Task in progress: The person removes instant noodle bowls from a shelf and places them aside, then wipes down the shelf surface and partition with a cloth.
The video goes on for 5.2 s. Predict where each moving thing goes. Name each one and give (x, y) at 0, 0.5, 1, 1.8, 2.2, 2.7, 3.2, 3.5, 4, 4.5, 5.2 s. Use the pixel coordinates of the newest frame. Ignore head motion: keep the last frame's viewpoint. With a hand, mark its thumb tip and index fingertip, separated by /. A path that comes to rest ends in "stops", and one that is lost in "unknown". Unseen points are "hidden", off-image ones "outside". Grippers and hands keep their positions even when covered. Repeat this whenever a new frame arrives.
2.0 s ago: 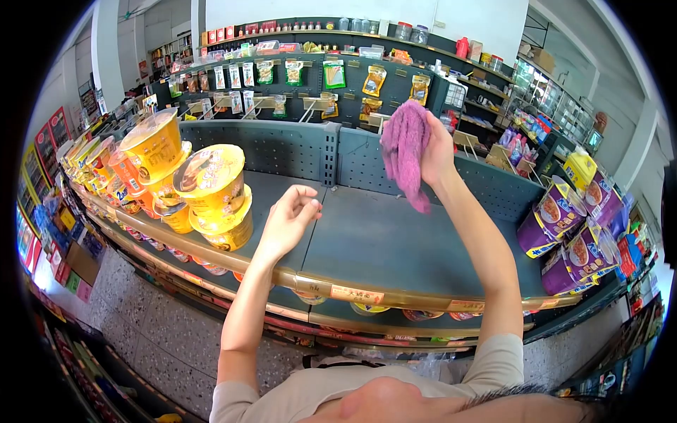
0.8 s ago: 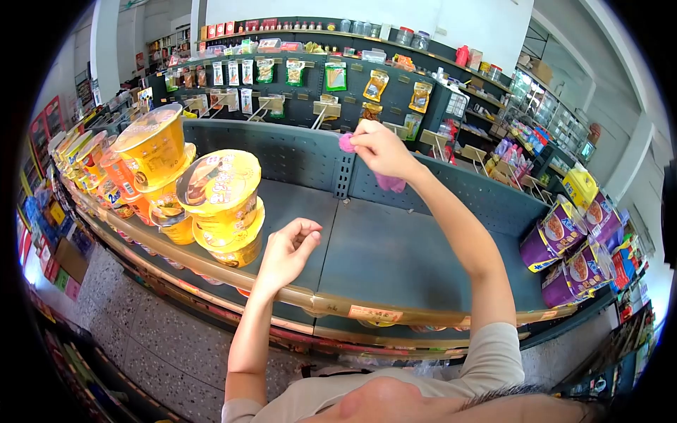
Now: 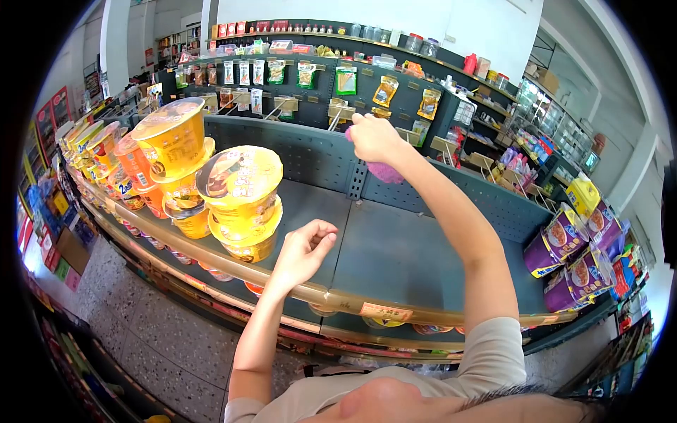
purple cleaning cloth: (381, 169) (405, 168) (354, 190) (357, 189) (381, 167) (375, 178) (393, 214) (357, 177) (391, 222) (388, 228) (387, 228)
right hand: (361, 145)/(361, 140) (362, 163)/(366, 157) (363, 201)/(361, 194) (364, 202)/(363, 194) (387, 178)/(382, 169) (381, 193)/(380, 181) (379, 204)/(376, 202) (362, 188)/(361, 183) (384, 208)/(379, 203) (371, 215)/(364, 215) (364, 209)/(356, 209)

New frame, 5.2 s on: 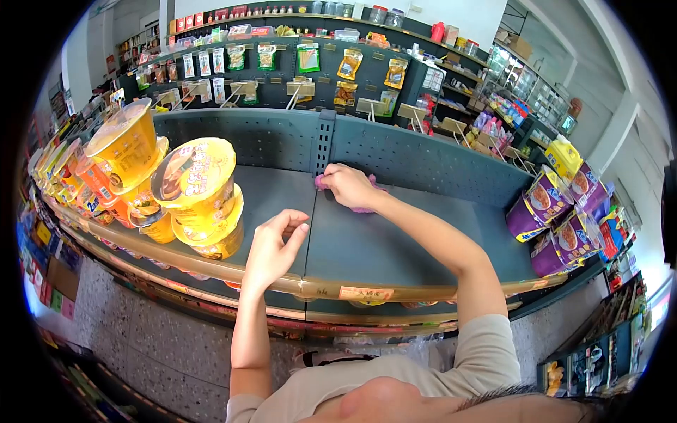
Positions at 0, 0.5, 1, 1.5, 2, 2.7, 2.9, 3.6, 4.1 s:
purple cleaning cloth: (358, 204) (370, 201) (361, 204) (342, 207) (337, 172) (352, 198) (359, 199) (325, 201) (345, 195)
right hand: (332, 187)/(323, 188) (350, 181)/(342, 181) (340, 187)/(333, 186) (316, 185)/(310, 179) (303, 182)/(305, 180) (334, 188)/(330, 189) (337, 179)/(328, 181) (301, 183)/(304, 177) (331, 178)/(320, 181)

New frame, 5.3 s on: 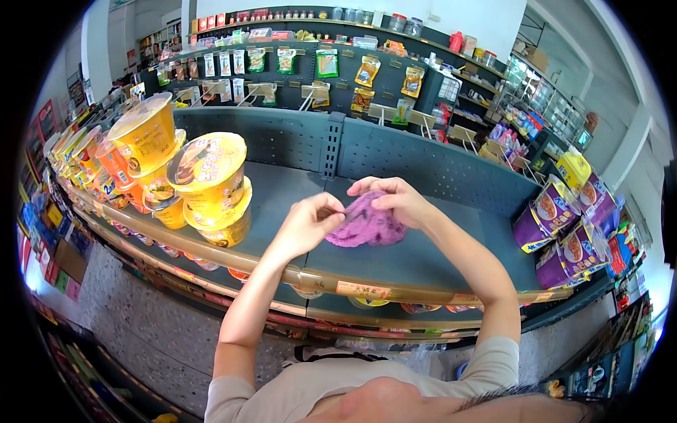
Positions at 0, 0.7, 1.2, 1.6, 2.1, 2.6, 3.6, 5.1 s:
purple cleaning cloth: (367, 222) (370, 214) (373, 209) (369, 213) (360, 214) (362, 208) (352, 205) (338, 213)
left hand: (341, 218)/(340, 215) (292, 218)/(289, 211) (293, 223)/(291, 215) (290, 222)/(289, 214) (290, 223)/(288, 213) (288, 223)/(286, 214) (287, 225)/(286, 215) (275, 211)/(279, 206)
right hand: (371, 203)/(368, 203) (349, 186)/(342, 179) (352, 185)/(338, 187) (348, 188)/(333, 187) (337, 188)/(325, 181) (342, 183)/(336, 179) (330, 178)/(328, 182) (303, 198)/(288, 198)

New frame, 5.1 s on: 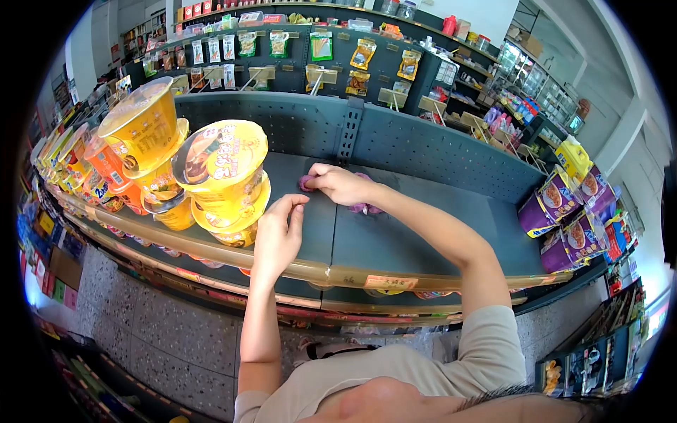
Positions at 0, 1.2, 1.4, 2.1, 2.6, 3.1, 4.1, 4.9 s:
purple cleaning cloth: (358, 203) (368, 212) (368, 212) (393, 216) (406, 199) (420, 226) (417, 181) (425, 186)
left hand: (299, 206)/(302, 200) (293, 204)/(299, 196) (292, 204)/(298, 197) (296, 205)/(302, 197) (296, 205)/(302, 196) (301, 206)/(307, 198) (417, 156)/(420, 159) (413, 146)/(420, 131)
right hand: (320, 188)/(303, 189) (341, 258)/(331, 265) (342, 257)/(333, 265) (394, 218)/(386, 218) (371, 210)/(353, 209) (387, 264)/(372, 271) (456, 163)/(448, 151) (443, 180)/(433, 180)

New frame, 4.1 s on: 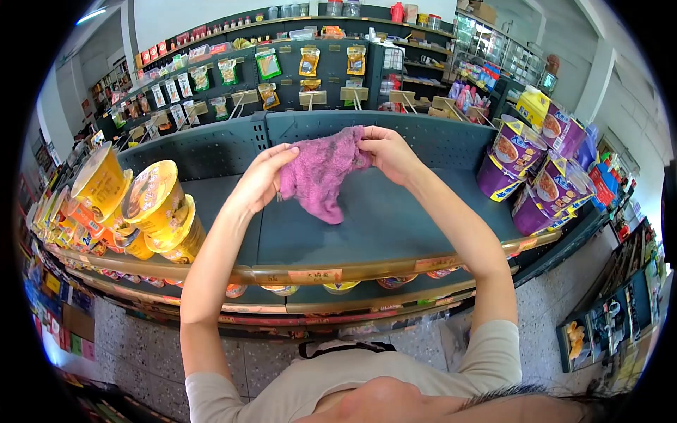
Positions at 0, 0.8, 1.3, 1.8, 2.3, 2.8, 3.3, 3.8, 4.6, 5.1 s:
purple cleaning cloth: (320, 171) (328, 175) (323, 183) (363, 160) (459, 152) (456, 164) (452, 159) (438, 166) (433, 152) (419, 164)
left hand: (298, 149)/(305, 150) (299, 140)/(305, 124) (305, 150)/(313, 144) (310, 170)/(316, 157) (279, 209)/(281, 198) (272, 215)/(272, 206) (273, 217)/(273, 208) (274, 218)/(275, 209) (278, 221)/(277, 210) (279, 222)/(278, 211)
right hand: (358, 142)/(347, 133) (344, 164)/(337, 166) (341, 208)/(337, 196) (382, 130)/(361, 123) (467, 149)/(471, 131) (460, 171)/(454, 164) (455, 158)/(450, 149) (446, 176)/(440, 170) (438, 150)/(429, 137) (425, 173)/(424, 168)

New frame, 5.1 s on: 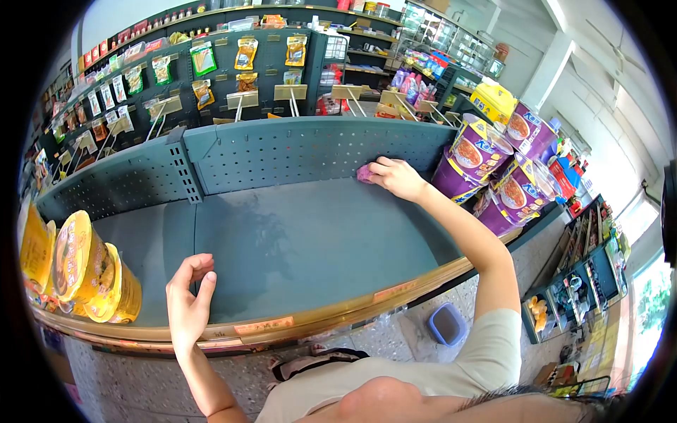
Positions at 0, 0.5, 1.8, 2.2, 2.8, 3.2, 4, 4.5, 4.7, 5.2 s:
purple cleaning cloth: (367, 173) (381, 160) (359, 164) (347, 177) (351, 160) (337, 177) (335, 161) (332, 179) (356, 177) (378, 174)
right hand: (375, 183)/(373, 178) (386, 154)/(377, 140) (363, 166)/(352, 154) (358, 186)/(353, 181) (355, 164)/(345, 153) (349, 187)/(347, 183) (342, 170)/(334, 162) (345, 188)/(342, 185) (369, 186)/(366, 182) (380, 181)/(377, 177)

